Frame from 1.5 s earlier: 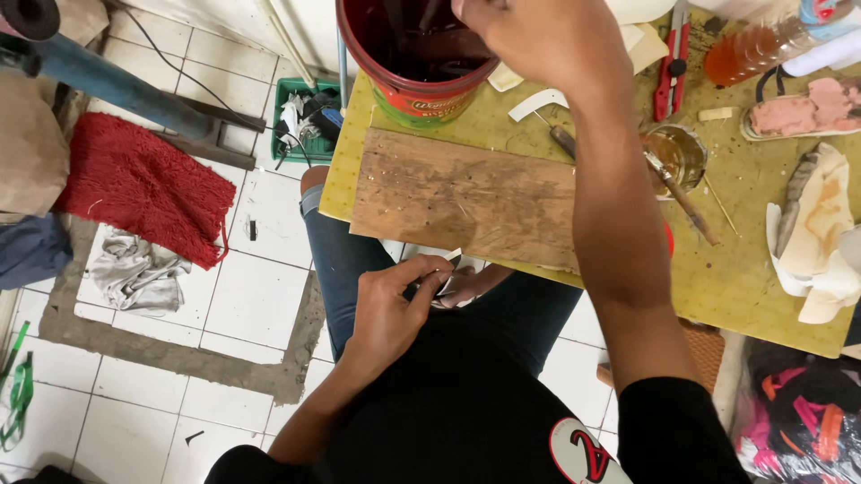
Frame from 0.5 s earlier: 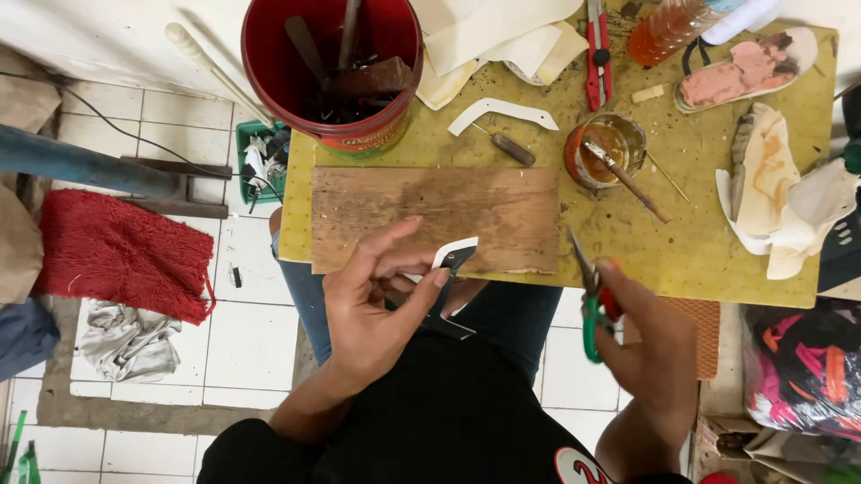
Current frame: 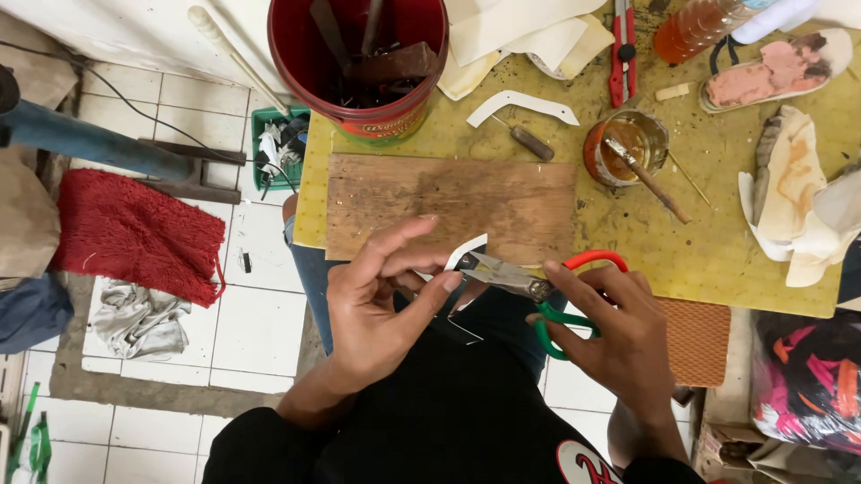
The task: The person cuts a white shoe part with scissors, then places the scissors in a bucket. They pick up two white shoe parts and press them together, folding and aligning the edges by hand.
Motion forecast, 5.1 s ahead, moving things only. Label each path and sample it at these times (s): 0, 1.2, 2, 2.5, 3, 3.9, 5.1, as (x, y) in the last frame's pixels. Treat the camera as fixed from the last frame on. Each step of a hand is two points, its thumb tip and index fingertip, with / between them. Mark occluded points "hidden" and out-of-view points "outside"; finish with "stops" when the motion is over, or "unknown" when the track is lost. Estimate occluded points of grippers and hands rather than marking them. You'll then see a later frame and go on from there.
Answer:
red and green handled scissors: (541, 289) (571, 295) (509, 344) (513, 351) (515, 351) (518, 357) (556, 364)
curved white shoe strip: (464, 262) (471, 265) (481, 183) (505, 237) (504, 261) (505, 285) (498, 281)
left hand: (456, 278)/(431, 222) (452, 271)/(445, 249) (451, 280)/(447, 263) (435, 285)/(420, 235) (425, 283)/(413, 241) (429, 288)/(419, 245) (419, 286)/(433, 282)
right hand: (532, 315)/(551, 267) (542, 322)/(562, 266) (518, 387)/(482, 344) (541, 383)/(483, 370) (549, 379)/(492, 377) (541, 389)/(497, 379) (576, 401)/(526, 369)

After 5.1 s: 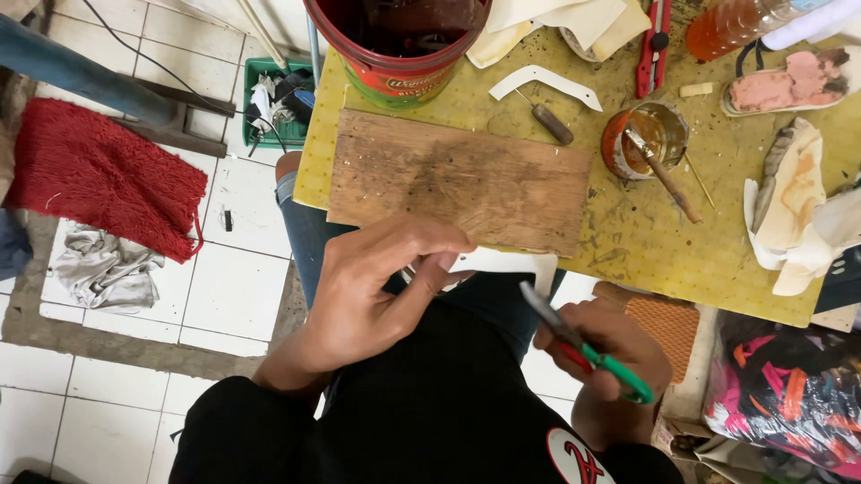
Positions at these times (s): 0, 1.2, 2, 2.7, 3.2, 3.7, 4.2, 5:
red and green handled scissors: (579, 344) (661, 297) (683, 275) (712, 130) outside outside outside outside
curved white shoe strip: (500, 262) (589, 79) stops
red plastic bucket: (397, 35) (397, 35) outside outside outside outside outside outside
cream shoe piece with dark ragged edge: (608, 30) (608, 30) (608, 30) (608, 30) (608, 30) (608, 30) (607, 23) (605, 12)
left hand: (450, 248)/(466, 246) (554, 111)/(572, 96) (431, 62)/(377, 32) outside outside (402, 11)/outside (422, 10)/outside (401, 132)/(401, 102)
right hand: (606, 381)/(540, 348) (643, 313)/(657, 286) (683, 312)/(691, 272) (705, 178)/(739, 115) outside outside outside (623, 44)/outside

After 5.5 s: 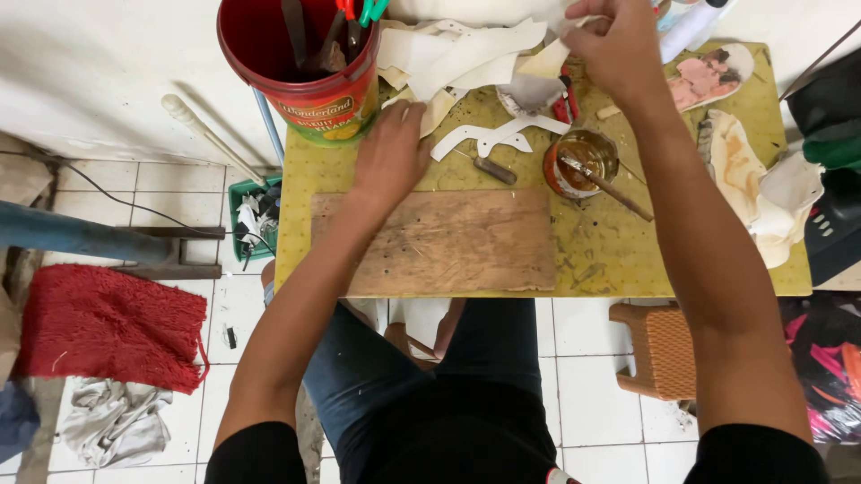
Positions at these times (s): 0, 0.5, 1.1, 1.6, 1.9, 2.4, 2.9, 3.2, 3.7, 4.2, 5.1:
white four-sided shoe panel: (425, 110) (427, 133) (388, 408) (410, 345) (405, 340) (471, 417) (464, 389) (458, 382) (448, 360) (459, 359) (464, 343)
cream shoe piece with dark ragged edge: (537, 74) (495, 167) (430, 310) (397, 282) (386, 283) (450, 311) (446, 333) (443, 332) (432, 314) (438, 318) (425, 328)
left hand: (431, 140)/(422, 114) (417, 148)/(415, 151) (366, 372)/(360, 331) (386, 347)/(373, 317) (380, 344)/(364, 317) (412, 344)/(420, 343) (435, 359)/(389, 344) (430, 361)/(382, 342) (412, 342)/(357, 325) (418, 349)/(370, 334) (403, 363)/(405, 363)

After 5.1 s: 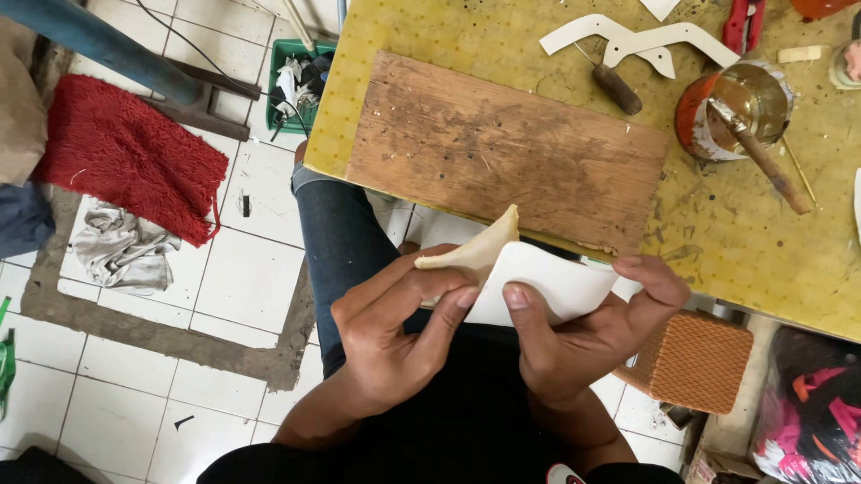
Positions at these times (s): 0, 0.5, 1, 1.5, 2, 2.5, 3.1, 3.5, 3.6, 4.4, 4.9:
white four-sided shoe panel: (541, 285) (530, 318) (540, 330) (537, 341) (539, 331) (517, 321) (518, 323) (517, 322) (516, 322) (512, 315) (507, 312)
cream shoe piece with dark ragged edge: (478, 251) (492, 268) (489, 270) (491, 281) (492, 272) (501, 277) (498, 278) (495, 276) (492, 276) (483, 277) (458, 271)
left hand: (470, 286)/(470, 286) (463, 297)/(460, 299) (410, 290)/(390, 224) (455, 310)/(429, 277) (469, 296)/(431, 281) (475, 310)/(437, 290) (473, 310)/(438, 293) (471, 314)/(439, 296) (471, 313)/(438, 296) (466, 318)/(441, 311) (439, 311)/(432, 317)
right hand: (521, 287)/(621, 271) (532, 339)/(513, 316) (536, 347)/(527, 283) (540, 358)/(519, 278) (521, 339)/(574, 293) (509, 316)/(565, 281) (504, 318)/(566, 286) (502, 317)/(564, 287) (500, 315)/(563, 286) (500, 316)/(514, 309) (485, 323)/(477, 320)

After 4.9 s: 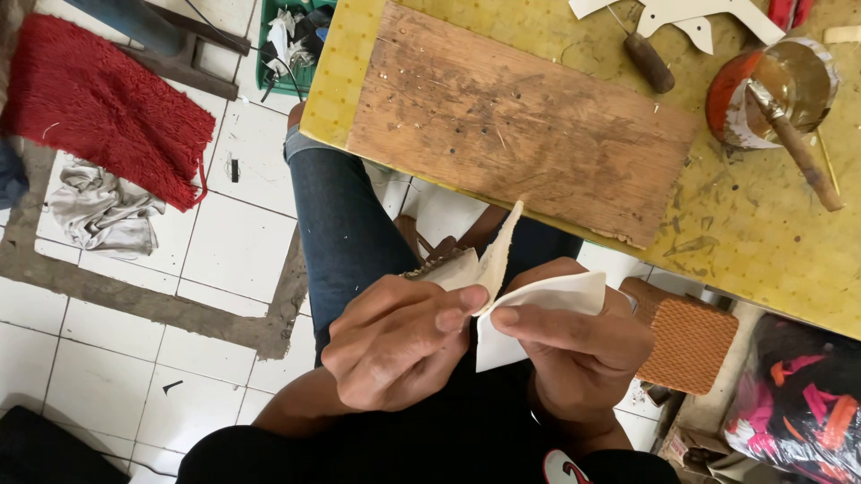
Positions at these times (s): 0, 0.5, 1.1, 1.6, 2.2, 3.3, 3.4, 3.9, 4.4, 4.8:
white four-sided shoe panel: (535, 309) (531, 312) (522, 323) (525, 330) (530, 331) (517, 325) (516, 325) (535, 320) (541, 315) (552, 307)
cream shoe piece with dark ragged edge: (484, 262) (458, 257) (470, 258) (465, 263) (461, 259) (459, 256) (454, 255) (475, 251) (474, 244) (493, 255)
left hand: (459, 304)/(455, 314) (450, 333)/(451, 329) (449, 300)/(430, 306) (457, 332)/(454, 325) (475, 333)/(460, 323) (477, 318)/(423, 280) (475, 317)/(421, 292) (486, 314)/(457, 303) (496, 305)/(470, 295) (507, 304)/(466, 290)
right hand: (511, 321)/(501, 317) (504, 314)/(493, 312) (491, 319)/(532, 286) (487, 336)/(542, 324) (499, 324)/(554, 323) (481, 318)/(532, 318) (479, 318)/(531, 319) (516, 319)/(561, 305) (526, 313)/(571, 294) (527, 302)/(581, 295)

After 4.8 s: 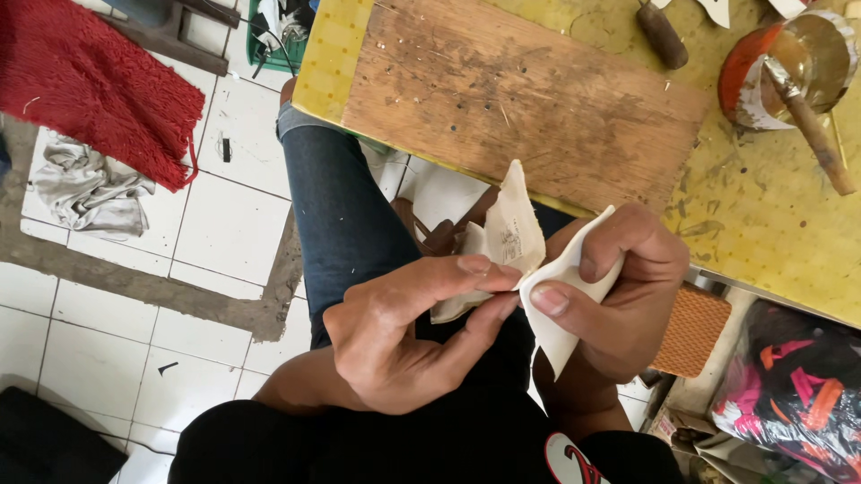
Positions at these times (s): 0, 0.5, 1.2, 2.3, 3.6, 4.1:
white four-sided shoe panel: (565, 292) (565, 286) (551, 294) (495, 318) (475, 339) (479, 337)
cream shoe piece with dark ragged edge: (506, 235) (506, 222) (489, 231) (452, 264) (435, 286) (419, 279)
left hand: (519, 289)/(476, 273) (513, 287)/(481, 267) (514, 297)/(450, 274) (459, 329)/(396, 280) (457, 352)/(401, 359) (437, 351)/(370, 342)
right hand: (538, 286)/(595, 279) (539, 279)/(593, 278) (522, 293)/(575, 288) (488, 318)/(456, 262) (483, 327)/(437, 297) (472, 324)/(424, 308)

